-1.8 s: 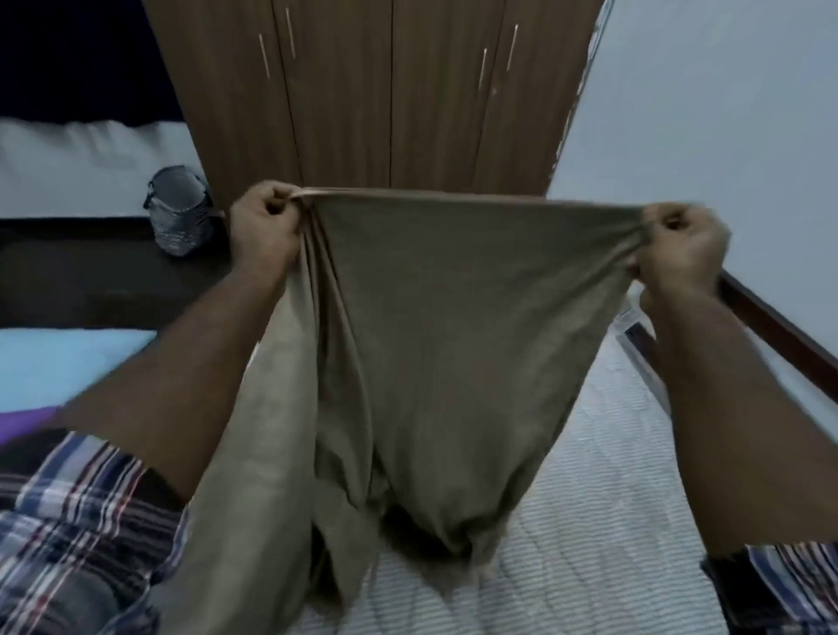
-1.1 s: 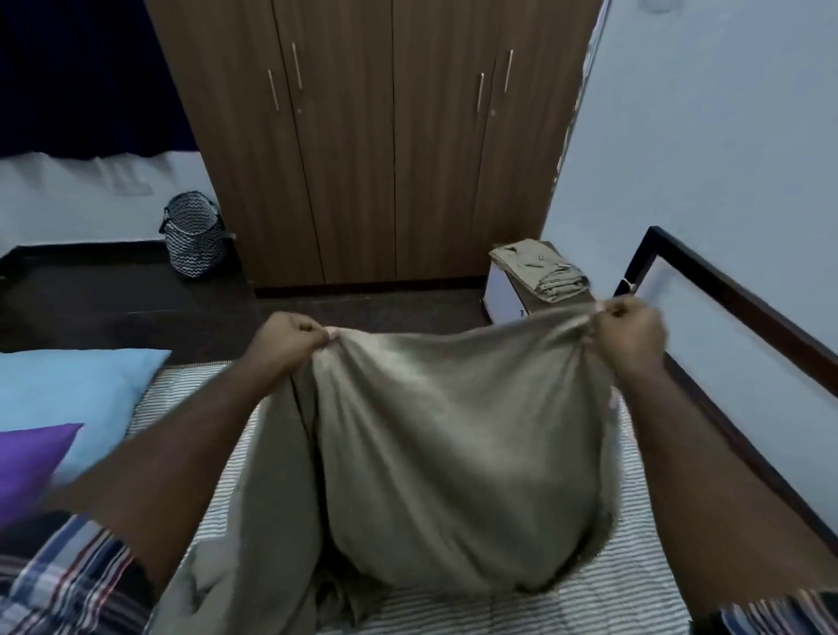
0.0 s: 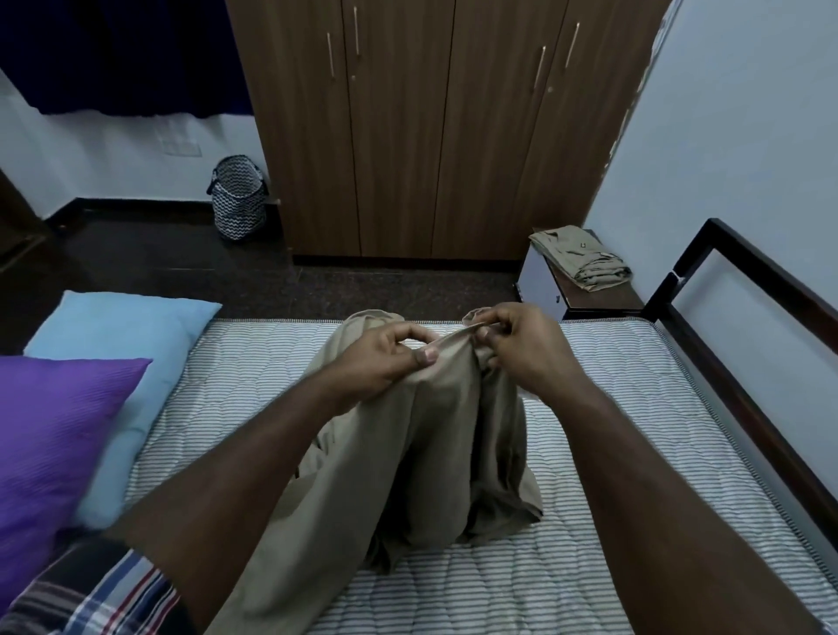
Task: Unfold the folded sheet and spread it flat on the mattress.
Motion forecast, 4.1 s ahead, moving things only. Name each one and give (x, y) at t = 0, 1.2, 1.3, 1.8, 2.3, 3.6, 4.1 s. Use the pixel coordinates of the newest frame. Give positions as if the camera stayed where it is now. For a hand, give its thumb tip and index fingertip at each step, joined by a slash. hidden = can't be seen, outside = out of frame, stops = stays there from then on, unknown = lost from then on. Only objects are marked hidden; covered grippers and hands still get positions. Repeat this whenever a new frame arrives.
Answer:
khaki bed sheet: (412, 452) (407, 465) (408, 465) (397, 469) (383, 466) (451, 374) (427, 441)
left hand: (444, 347)/(441, 346) (377, 462)/(381, 465) (384, 470)/(392, 470) (343, 464)/(345, 482) (361, 525)/(355, 533) (354, 256)/(354, 266) (425, 358)/(415, 373)
right hand: (483, 330)/(470, 328) (510, 326)/(500, 326) (510, 326)/(499, 325) (526, 322)/(515, 321) (533, 315)/(522, 314) (713, 254)/(698, 253) (480, 353)/(476, 331)

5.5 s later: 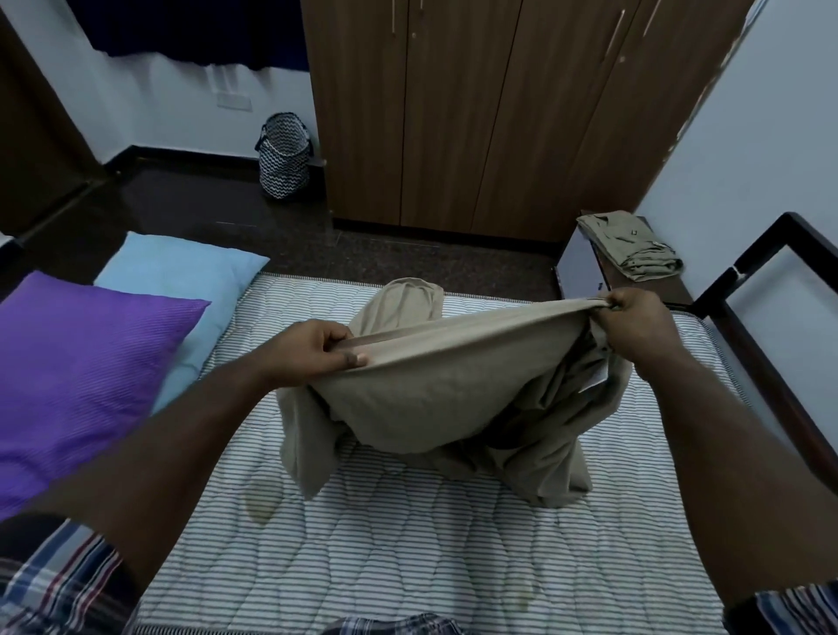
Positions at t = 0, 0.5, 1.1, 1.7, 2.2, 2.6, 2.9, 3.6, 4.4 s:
khaki bed sheet: (452, 393) (433, 387) (439, 402) (428, 419) (425, 410) (433, 399) (443, 391) (456, 395) (450, 405)
left hand: (368, 358)/(336, 363) (322, 328)/(310, 328) (307, 347)/(299, 354) (426, 351)/(414, 361) (383, 393)/(375, 388) (330, 400)/(325, 387) (339, 349)/(334, 336) (324, 359)/(327, 358) (286, 353)/(283, 339)
right hand: (596, 311)/(592, 311) (607, 316)/(605, 321) (584, 340)/(584, 344) (425, 371)/(416, 328) (438, 342)/(441, 339) (468, 331)/(472, 335) (483, 330)/(488, 335) (510, 323)/(508, 321) (521, 345)/(525, 348)

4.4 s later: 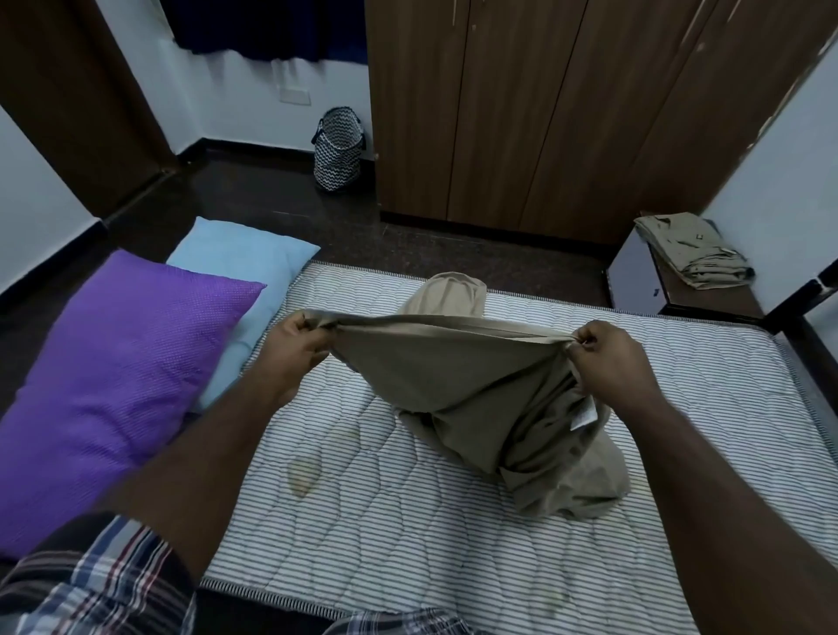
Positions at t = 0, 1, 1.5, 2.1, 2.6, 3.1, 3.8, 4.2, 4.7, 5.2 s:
khaki bed sheet: (491, 399) (526, 416) (526, 406) (514, 411) (512, 410) (509, 410) (509, 403) (522, 402) (544, 409) (541, 409)
left hand: (336, 336)/(334, 323) (515, 350)/(509, 351) (500, 331)/(496, 343) (491, 318)/(489, 329) (505, 333)/(504, 341) (502, 326)/(507, 335) (507, 338)/(518, 341) (507, 345)/(509, 338) (513, 372)/(528, 376) (524, 362)/(536, 367)
right hand: (570, 345)/(574, 348) (529, 370)/(535, 380) (542, 349)/(544, 335) (525, 358)/(521, 336) (520, 348)/(522, 350) (527, 354)/(509, 339) (519, 333)/(527, 330) (554, 327)/(549, 310) (642, 334)/(643, 324) (669, 345)/(670, 334)

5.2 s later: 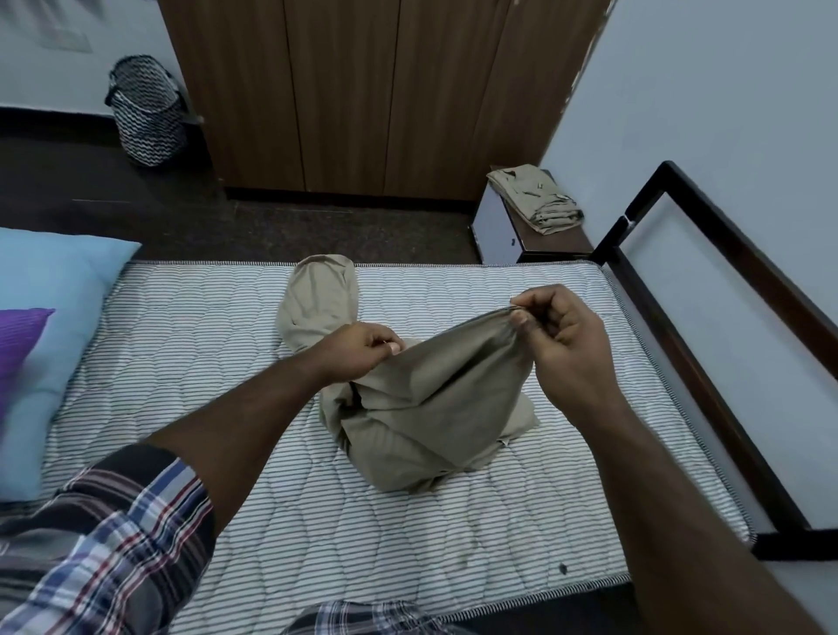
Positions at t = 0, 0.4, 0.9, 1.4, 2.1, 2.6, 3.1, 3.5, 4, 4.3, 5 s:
khaki bed sheet: (412, 399) (412, 396) (408, 399) (416, 396) (425, 378) (404, 334) (403, 351) (403, 367) (403, 377) (406, 391) (407, 396)
left hand: (392, 348)/(406, 350) (407, 335)/(413, 341) (411, 351)/(420, 351) (383, 354)/(404, 344) (322, 359)/(319, 357) (233, 292)/(238, 288) (210, 292)/(214, 309) (243, 313)/(247, 298) (251, 325)/(253, 332) (255, 402)/(269, 399) (273, 419)/(285, 420)
right hand: (515, 314)/(513, 305) (517, 317)/(516, 307) (514, 320)/(514, 310) (518, 313)/(517, 303) (598, 257)/(602, 242) (584, 220)/(585, 223) (597, 216)/(597, 217) (580, 237)/(581, 237) (571, 246)/(573, 245) stops

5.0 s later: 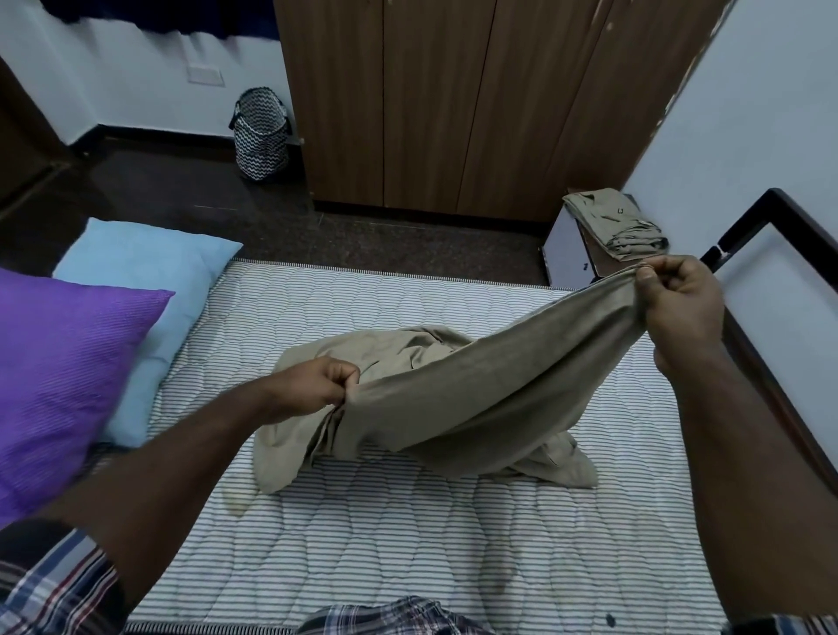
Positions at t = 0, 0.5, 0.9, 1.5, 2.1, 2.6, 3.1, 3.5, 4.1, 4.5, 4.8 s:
khaki bed sheet: (458, 399) (456, 397) (456, 399) (455, 398) (446, 394) (447, 396) (436, 400) (431, 396) (446, 386) (464, 371) (481, 304)
left hand: (335, 404)/(346, 405) (325, 399)/(341, 402) (319, 388)/(352, 394) (335, 410)/(341, 413) (332, 395)/(330, 404) (341, 368)/(330, 390) (427, 306)/(414, 328) (409, 328)/(405, 317) (382, 358)/(382, 348) (332, 363)/(329, 370) (306, 213)/(317, 195)
right hand: (641, 267)/(645, 263) (634, 268)/(636, 265) (630, 275)/(632, 271) (622, 278)/(623, 274) (616, 275)/(615, 271) (608, 277)/(606, 274) (466, 303)/(466, 287) (448, 292)/(443, 305) (503, 275)/(493, 285) (561, 254)/(551, 265) (731, 140)/(705, 160)

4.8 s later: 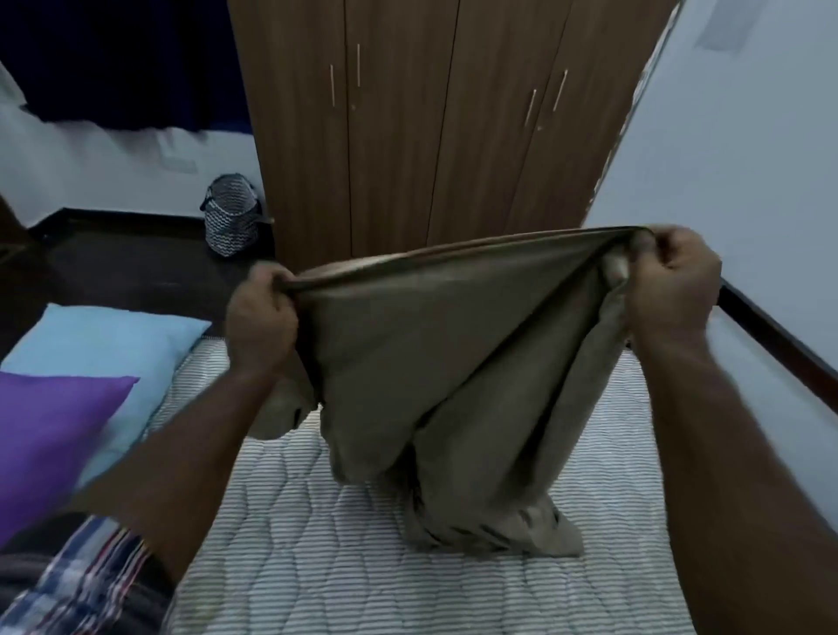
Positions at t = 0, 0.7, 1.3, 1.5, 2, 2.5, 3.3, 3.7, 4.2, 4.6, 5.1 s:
khaki bed sheet: (452, 380) (443, 423) (420, 469) (421, 484) (424, 459) (425, 465) (407, 462) (411, 456) (415, 458) (428, 450) (410, 477)
left hand: (285, 302)/(295, 285) (265, 357)/(278, 358) (400, 378)/(405, 393) (399, 400)/(402, 395) (266, 449)/(276, 443) (277, 429)/(265, 422) (216, 394)/(216, 401) (221, 376)/(233, 357) (235, 397)/(252, 371) (282, 341)/(286, 333) (391, 360)/(387, 356)
right hand: (638, 239)/(622, 253) (601, 312)/(594, 313) (430, 396)/(425, 360) (420, 400)/(427, 416) (451, 357)/(450, 370) (472, 366)/(470, 379) (472, 369)/(467, 367) (489, 371)/(482, 365) (495, 378)/(487, 381) (522, 364)/(523, 365) (408, 420)/(408, 394)

